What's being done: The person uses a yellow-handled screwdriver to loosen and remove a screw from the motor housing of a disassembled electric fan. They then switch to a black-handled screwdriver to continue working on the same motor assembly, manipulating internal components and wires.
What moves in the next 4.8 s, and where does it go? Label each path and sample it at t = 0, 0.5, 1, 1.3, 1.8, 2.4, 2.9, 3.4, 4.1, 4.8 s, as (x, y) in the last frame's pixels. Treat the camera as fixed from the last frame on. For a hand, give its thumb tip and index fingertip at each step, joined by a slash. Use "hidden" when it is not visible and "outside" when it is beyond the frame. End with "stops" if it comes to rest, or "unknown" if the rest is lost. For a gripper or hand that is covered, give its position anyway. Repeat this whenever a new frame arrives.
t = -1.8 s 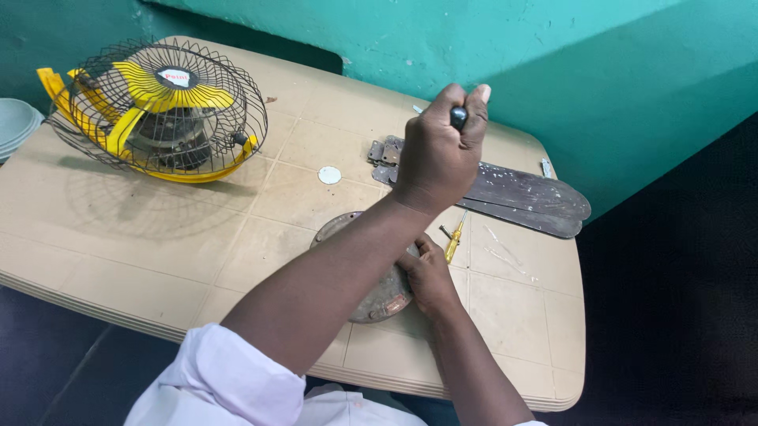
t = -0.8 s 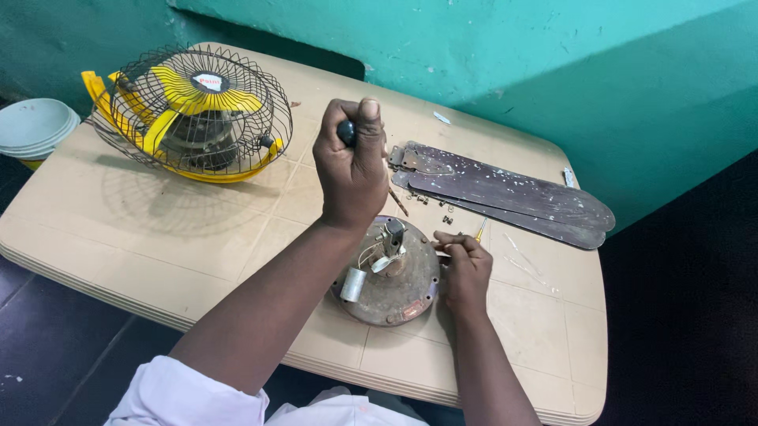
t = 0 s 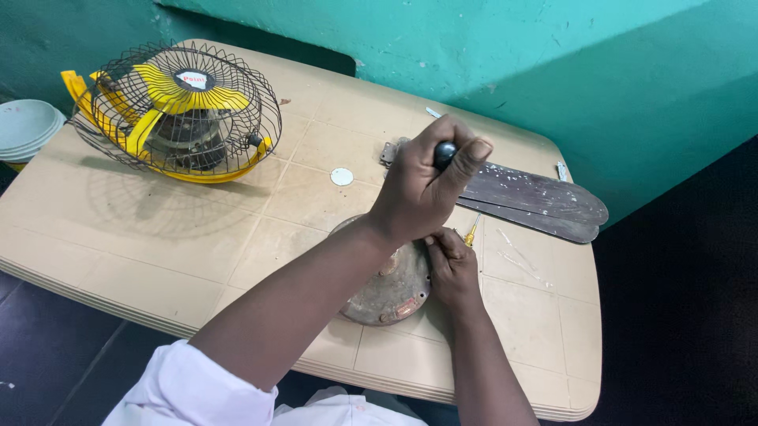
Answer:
black-handled screwdriver: (439, 173) (469, 159) (456, 151) (462, 149) (463, 148) (464, 151) (453, 147) (407, 143) (328, 145) (293, 166)
left hand: (484, 151)/(467, 160) (508, 143)/(505, 145) (486, 134)/(478, 145) (498, 123)/(489, 143) (503, 112)/(487, 145) (507, 124)/(484, 148) (490, 115)/(471, 135) (426, 115)/(427, 124) (323, 95)/(334, 110) (296, 121)/(305, 155)
right hand: (429, 240)/(421, 235) (426, 236)/(424, 230) (426, 238)/(418, 226) (424, 236)/(417, 225) (427, 234)/(419, 221) (425, 230)/(411, 233) (419, 236)/(408, 231) (419, 239)/(412, 222) (423, 236)/(417, 231) (420, 242)/(415, 232)

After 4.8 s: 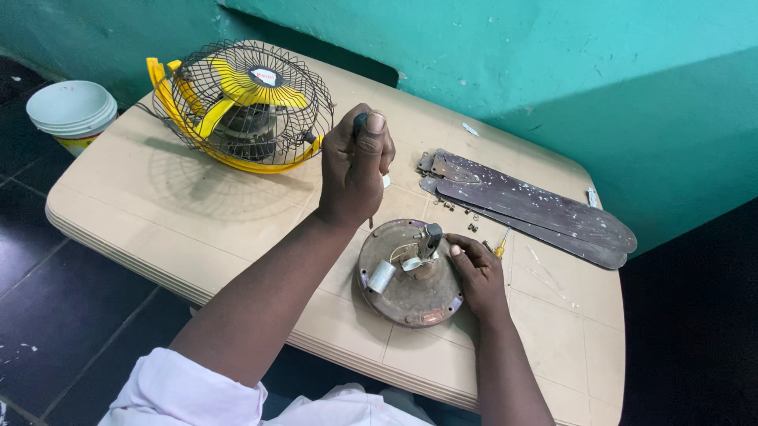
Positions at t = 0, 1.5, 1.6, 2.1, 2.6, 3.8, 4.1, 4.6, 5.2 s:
black-handled screwdriver: (365, 159) (378, 156) (377, 155) (375, 149) (359, 144) (394, 158) (391, 165) (385, 154) (391, 148)
left hand: (377, 117)/(375, 150) (391, 107)/(390, 141) (390, 103)/(392, 137) (389, 94)/(392, 127) (362, 85)/(368, 121) (418, 129)/(410, 150) (397, 106)/(402, 153) (400, 110)/(400, 143) (414, 95)/(413, 124)

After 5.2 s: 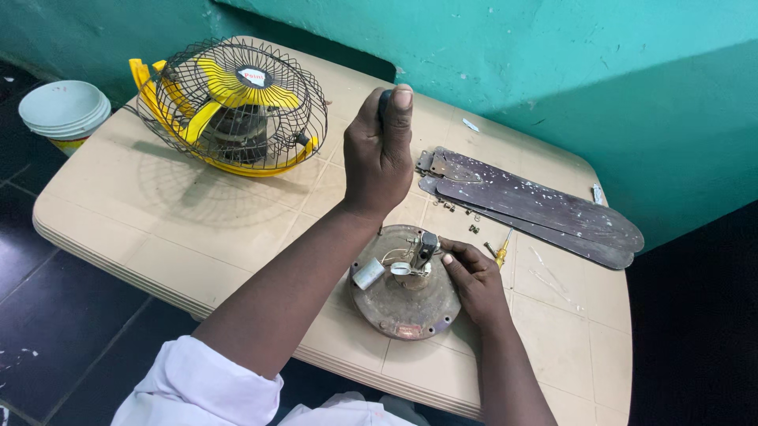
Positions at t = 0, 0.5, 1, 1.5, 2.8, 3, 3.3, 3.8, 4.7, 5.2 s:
black-handled screwdriver: (384, 151) (403, 159) (392, 143) (377, 146) (394, 157) (393, 157) (385, 153) (409, 155) (412, 146) (403, 141)
left hand: (406, 96)/(407, 125) (423, 102)/(418, 149) (418, 99)/(415, 118) (400, 111)/(395, 109) (423, 133)/(407, 132) (424, 131)/(406, 130) (414, 126)/(401, 129) (436, 137)/(430, 152) (442, 116)/(433, 124) (431, 116)/(422, 128)

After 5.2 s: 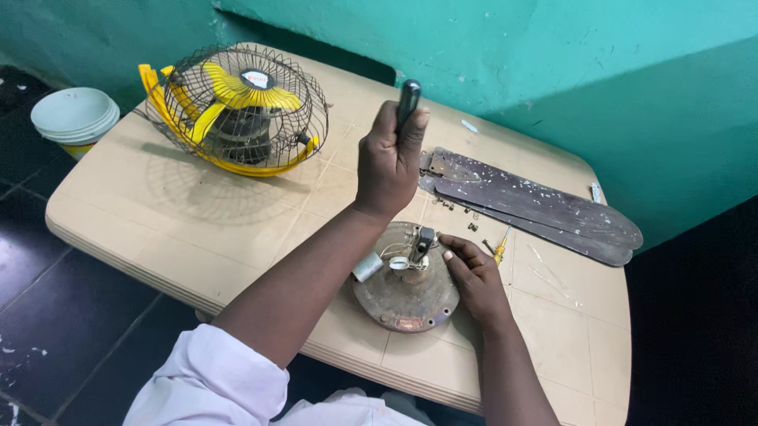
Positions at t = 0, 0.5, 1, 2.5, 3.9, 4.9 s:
black-handled screwdriver: (398, 142) (418, 148) (406, 149) (401, 147) (498, 215) (511, 238)
left hand: (424, 117)/(416, 129) (427, 140)/(432, 160) (423, 144)/(416, 72) (440, 121)/(414, 85) (390, 239)/(394, 210) (378, 256)/(368, 226)
right hand: (446, 255)/(440, 239) (444, 254)/(438, 238) (445, 254)/(439, 241) (382, 227)/(381, 226) (444, 252)/(432, 245) (482, 262)/(462, 260)

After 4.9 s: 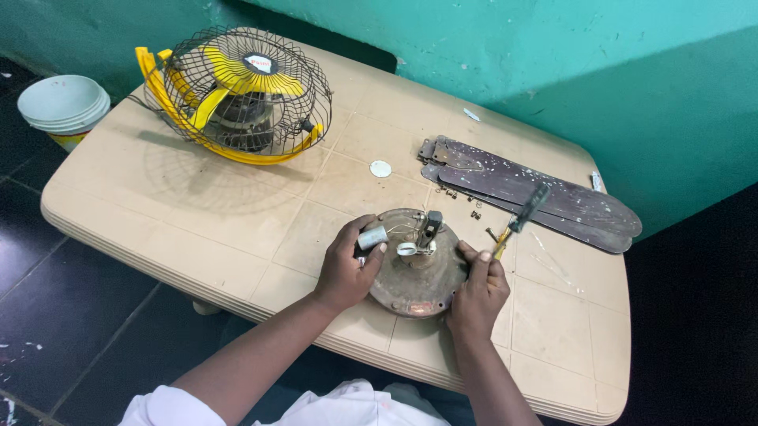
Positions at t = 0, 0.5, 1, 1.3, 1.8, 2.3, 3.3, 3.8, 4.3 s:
black-handled screwdriver: (514, 228) (481, 166) (519, 203) (511, 216) (498, 219) (446, 200) (447, 187) (443, 186) (439, 189)
round metal fan motor housing: (413, 263) (403, 230) (406, 228) (408, 230) (407, 230) (404, 231) stops
left hand: (382, 247)/(372, 218) (377, 231)/(360, 203) (378, 230)/(359, 203) (379, 231)/(361, 203) (379, 230)/(363, 203) (386, 205)/(362, 155) (499, 128)/(485, 163) (495, 125)/(482, 162) (485, 116)/(475, 152)
right hand: (485, 253)/(465, 250) (466, 198)/(449, 203) (497, 229)/(466, 227) (480, 239)/(454, 229) (472, 241)/(442, 233) (432, 240)/(406, 244) (446, 237)/(453, 210) (421, 284)/(424, 245) (415, 287)/(433, 235)

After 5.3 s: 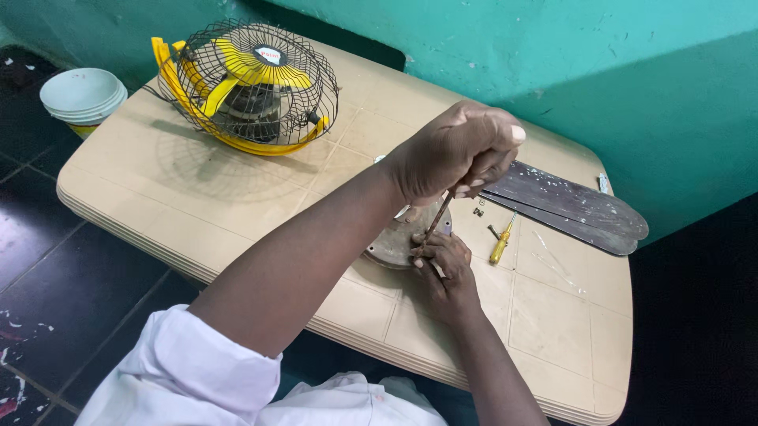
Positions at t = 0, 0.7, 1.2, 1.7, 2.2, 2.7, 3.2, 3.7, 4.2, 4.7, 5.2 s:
black-handled screwdriver: (457, 186) (463, 178) (468, 176) (474, 190) (464, 179) (464, 176) (451, 179) (460, 183) (451, 179) (460, 180) (464, 185)
left hand: (517, 128)/(476, 168) (524, 135)/(505, 164) (435, 242)/(444, 238) (432, 252)/(434, 248) (415, 259)/(413, 256) (418, 259)/(416, 253) (418, 260)/(413, 255) stops
right hand: (417, 263)/(416, 254) (420, 261)/(416, 253) (429, 262)/(428, 247) (473, 205)/(492, 169) (452, 175)/(454, 167) (469, 159)/(475, 138) (496, 129)/(455, 147) (530, 122)/(478, 127) (511, 121)/(458, 133) (525, 124)/(475, 122) (543, 126)/(482, 122)

